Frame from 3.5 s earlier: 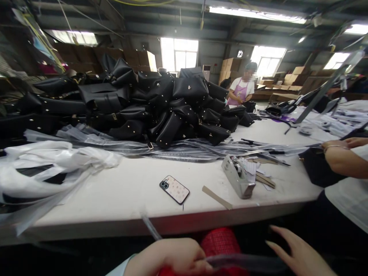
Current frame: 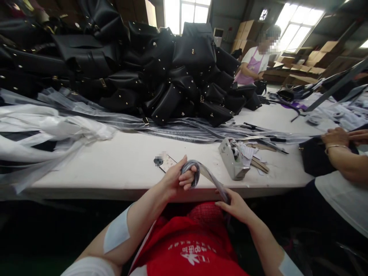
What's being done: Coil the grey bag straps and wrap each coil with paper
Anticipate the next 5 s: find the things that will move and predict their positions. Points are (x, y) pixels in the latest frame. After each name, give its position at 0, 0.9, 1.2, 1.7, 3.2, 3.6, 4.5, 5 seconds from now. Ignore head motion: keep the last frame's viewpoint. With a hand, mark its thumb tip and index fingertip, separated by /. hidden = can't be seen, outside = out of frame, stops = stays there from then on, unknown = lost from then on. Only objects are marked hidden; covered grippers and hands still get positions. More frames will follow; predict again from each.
grey bag strap: (198, 169) (191, 160) (207, 186) (204, 194) (187, 225) (186, 228) (194, 226) (195, 226)
white paper strip: hidden hidden hidden hidden (199, 185) (199, 194) (198, 217) (197, 222)
left hand: (188, 157)/(196, 170) (182, 145)/(198, 155) (216, 195)/(208, 193) (197, 172)/(207, 190) (187, 206)/(188, 213) (190, 207)/(189, 215) (195, 223)/(192, 225) (195, 224)/(192, 216)
right hand: (215, 203)/(215, 194) (204, 205)/(202, 207) (212, 195)/(214, 205) (209, 190)/(203, 187) (209, 187)/(208, 189) (192, 223)/(196, 226) (195, 211)/(196, 217) (198, 220)/(197, 222)

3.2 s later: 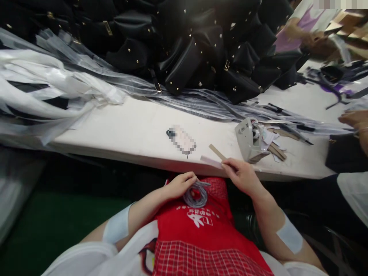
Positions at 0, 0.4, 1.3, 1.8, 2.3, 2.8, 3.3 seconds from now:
grey bag strap: (196, 195) (195, 197) (204, 197) (205, 198) (198, 204) (205, 190) (212, 191)
white paper strip: (212, 163) (211, 170) (208, 190) (206, 194) (204, 198) (205, 190) (209, 192)
left hand: (198, 179)/(197, 185) (201, 181)/(199, 187) (206, 195)/(202, 196) (204, 196)/(201, 189) (207, 200)/(207, 194) (206, 192)/(207, 184) (212, 194)/(211, 187)
right hand: (223, 166)/(220, 168) (201, 194)/(204, 197) (206, 185)/(204, 189) (208, 193)/(206, 194) (211, 198)/(201, 193) (270, 151)/(266, 149) (267, 159)/(265, 163)

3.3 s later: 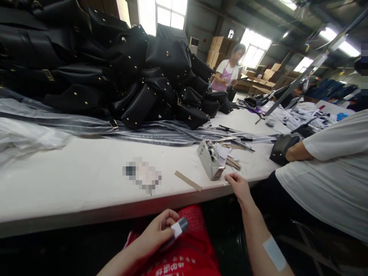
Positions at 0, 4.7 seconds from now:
left hand: (179, 231)/(179, 222) (167, 248)/(160, 235)

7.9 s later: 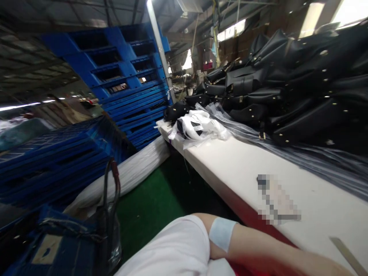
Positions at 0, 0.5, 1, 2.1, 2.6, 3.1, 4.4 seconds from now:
grey bag strap: hidden hidden (311, 259) outside outside outside outside

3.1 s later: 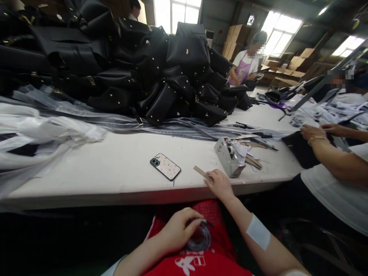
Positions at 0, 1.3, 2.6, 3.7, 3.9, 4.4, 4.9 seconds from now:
grey bag strap: (198, 237) (193, 231) (192, 220) (198, 236) (189, 222) (203, 211) (205, 209)
white paper strip: hidden (201, 190) (204, 212) (199, 224) (197, 217) (198, 211) (200, 209)
left hand: (200, 222)/(204, 222) (196, 211)/(201, 218) (200, 223)/(199, 222) (203, 223)/(197, 220) (198, 216)/(196, 207) (198, 210)/(197, 202) (201, 206)/(199, 200)
right hand: (206, 181)/(205, 180) (213, 193)/(213, 195) (200, 201)/(201, 214) (201, 220)/(199, 221) (206, 231)/(194, 215) (244, 158)/(241, 162) (245, 172)/(244, 177)

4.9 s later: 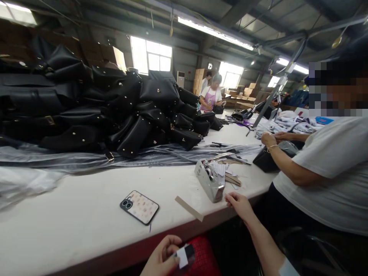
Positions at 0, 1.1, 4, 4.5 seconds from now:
grey bag strap: (185, 256) (171, 244) (219, 128) (219, 128)
grey bag strap: hidden hidden (130, 241) outside
white paper strip: (182, 258) (172, 244) hidden hidden
left hand: (182, 253)/(181, 243) (171, 239)/(172, 237) outside outside
right hand: (225, 193)/(226, 198) (173, 254)/(173, 261) (186, 196)/(179, 205) unknown

